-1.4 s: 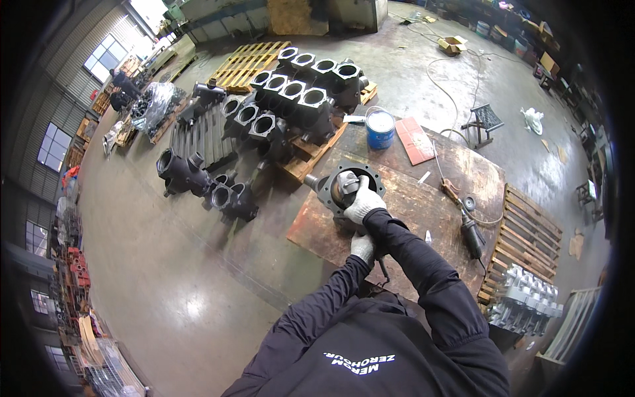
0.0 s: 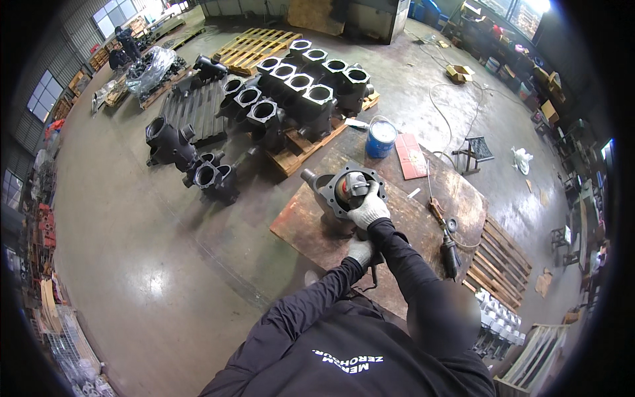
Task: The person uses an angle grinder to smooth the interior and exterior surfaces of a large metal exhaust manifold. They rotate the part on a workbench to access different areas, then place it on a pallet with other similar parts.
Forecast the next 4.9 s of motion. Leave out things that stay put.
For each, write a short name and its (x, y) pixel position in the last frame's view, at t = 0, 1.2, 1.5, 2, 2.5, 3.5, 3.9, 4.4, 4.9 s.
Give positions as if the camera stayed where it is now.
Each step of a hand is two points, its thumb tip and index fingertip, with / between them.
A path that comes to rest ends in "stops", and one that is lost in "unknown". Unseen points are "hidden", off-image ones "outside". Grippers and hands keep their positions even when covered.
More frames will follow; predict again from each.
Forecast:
angle grinder with red wire brush: (361, 198) (375, 226) (389, 252) (360, 280) (332, 277) (292, 292) (306, 291) (335, 310) (337, 319)
left hand: (372, 231)/(369, 226) (369, 267)/(366, 257) (362, 295)/(361, 277) (312, 301)/(328, 284) (280, 268)/(304, 266) (298, 233)/(316, 233) (329, 227)/(346, 220) (351, 240)/(361, 220) (321, 215)/(336, 200)
right hand: (350, 210)/(374, 184) (355, 222)/(397, 216) (374, 246)/(418, 251) (351, 275)/(388, 291) (329, 269)/(350, 307) (314, 293)/(312, 297) (326, 289)/(329, 300) (354, 306)/(356, 311) (359, 315)/(359, 319)

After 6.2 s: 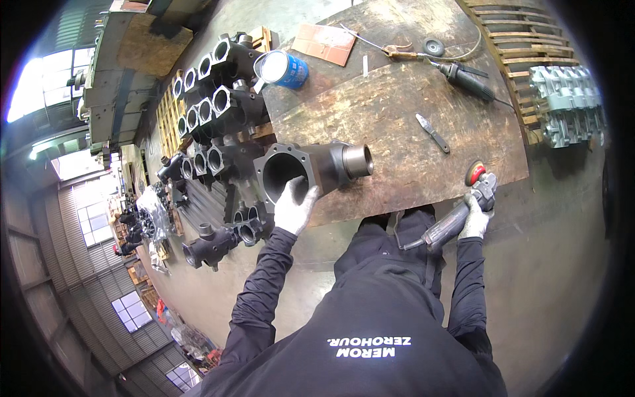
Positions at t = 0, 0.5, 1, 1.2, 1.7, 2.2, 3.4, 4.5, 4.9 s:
angle grinder with red wire brush: (457, 218) (459, 223) (464, 221) (461, 213) (456, 214) (450, 227) (368, 178) (289, 127) (290, 128)
large black metal manifold: (310, 173) (310, 172) (317, 184) (324, 184) (321, 168) (313, 134) (299, 125) stops
left hand: (316, 190)/(300, 179) (328, 172)/(317, 165) (331, 220)/(327, 207) (327, 231)/(328, 217) (320, 210)/(324, 192) (295, 123)/(280, 107) (380, 227)/(363, 202) (295, 164)/(290, 148) (293, 166)/(291, 147)
right hand: (466, 196)/(489, 201) (466, 202)/(482, 202) (468, 201)/(489, 204) (469, 194)/(488, 200) (463, 192)/(481, 197) (456, 208)/(480, 210) (347, 192)/(386, 160) (267, 125)/(306, 121) (266, 124)/(304, 122)

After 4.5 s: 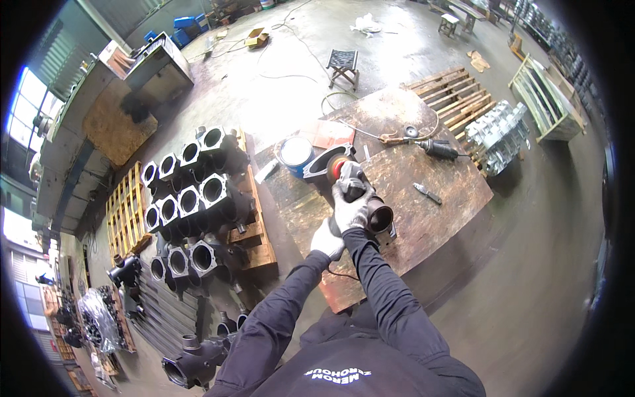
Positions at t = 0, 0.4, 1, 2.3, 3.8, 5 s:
angle grinder with red wire brush: (345, 194) (346, 194) (347, 192) (332, 201) (340, 201) (315, 257)
left hand: (349, 231)/(332, 222) (347, 234)/(331, 222) (348, 229)/(330, 218) (331, 242)/(321, 230) (341, 239)/(329, 227) (323, 289)/(314, 278)
right hand: (335, 188)/(367, 184) (334, 187)/(367, 184) (335, 184)/(366, 182) (320, 200)/(351, 190) (328, 194)/(358, 188) (306, 262)/(334, 247)

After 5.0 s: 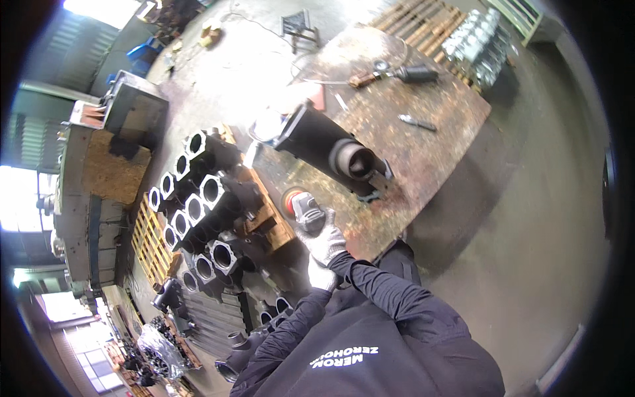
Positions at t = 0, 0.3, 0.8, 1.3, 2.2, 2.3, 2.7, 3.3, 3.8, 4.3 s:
angle grinder with red wire brush: (312, 222) (359, 239) (376, 223) (376, 208) (379, 217) (381, 210) (375, 205) (381, 202) stops
left hand: (331, 253)/(321, 243) (366, 276)/(348, 265) (374, 255)/(357, 242) (370, 241)/(350, 223) (369, 251)/(349, 231) (370, 246)/(352, 229) (366, 241)/(349, 223) (373, 233)/(365, 219) (371, 230)/(365, 219) (373, 228)/(370, 215)
right hand: (299, 231)/(325, 207) (346, 239)/(372, 228) (369, 218)/(388, 218) (369, 199)/(390, 204) (372, 207)/(390, 214) (374, 203)/(391, 210) (366, 200)/(388, 205) (374, 193)/(397, 198) (375, 191)/(397, 197) (376, 187)/(397, 193)

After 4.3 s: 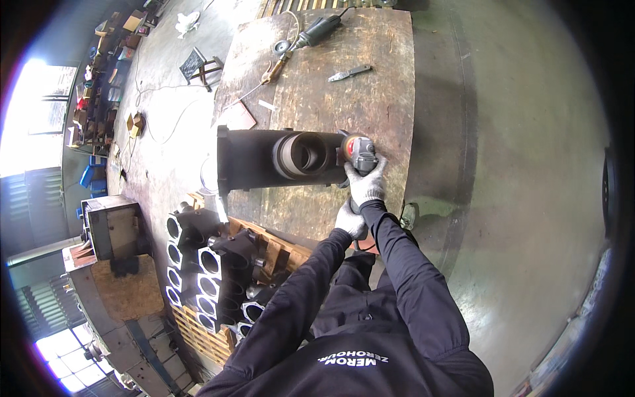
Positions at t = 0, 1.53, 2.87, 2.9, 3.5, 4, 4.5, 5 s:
angle grinder with red wire brush: (361, 170) (358, 193) (364, 181) (365, 184) (373, 201) (367, 198) (366, 188) (376, 199)
left hand: (373, 206)/(363, 195) (371, 234)/(347, 224) (373, 224)/(349, 216) (373, 225)/(349, 217) (378, 241)/(354, 232) (374, 239)/(353, 232) (373, 229)/(348, 220) (385, 244)/(357, 229)
right hand: (347, 165)/(373, 156) (345, 193)/(370, 182) (352, 178)/(376, 173) (353, 177)/(377, 174) (360, 197)/(384, 194) (355, 195)/(379, 191) (353, 184)/(377, 179) (360, 198)/(389, 185)

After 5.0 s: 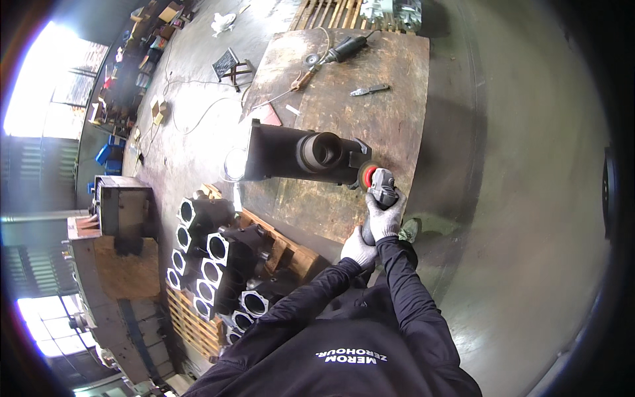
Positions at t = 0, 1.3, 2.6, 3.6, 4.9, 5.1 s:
angle grinder with red wire brush: (380, 199) (350, 176) (342, 175) (327, 199) stops
left hand: (384, 241)/(361, 226) (368, 217)/(344, 213) (359, 216)/(339, 211) (344, 238)/(323, 232) stops
right hand: (366, 196)/(393, 188) (332, 174)/(359, 158) (324, 173)/(354, 154) (310, 199)/(337, 182) stops

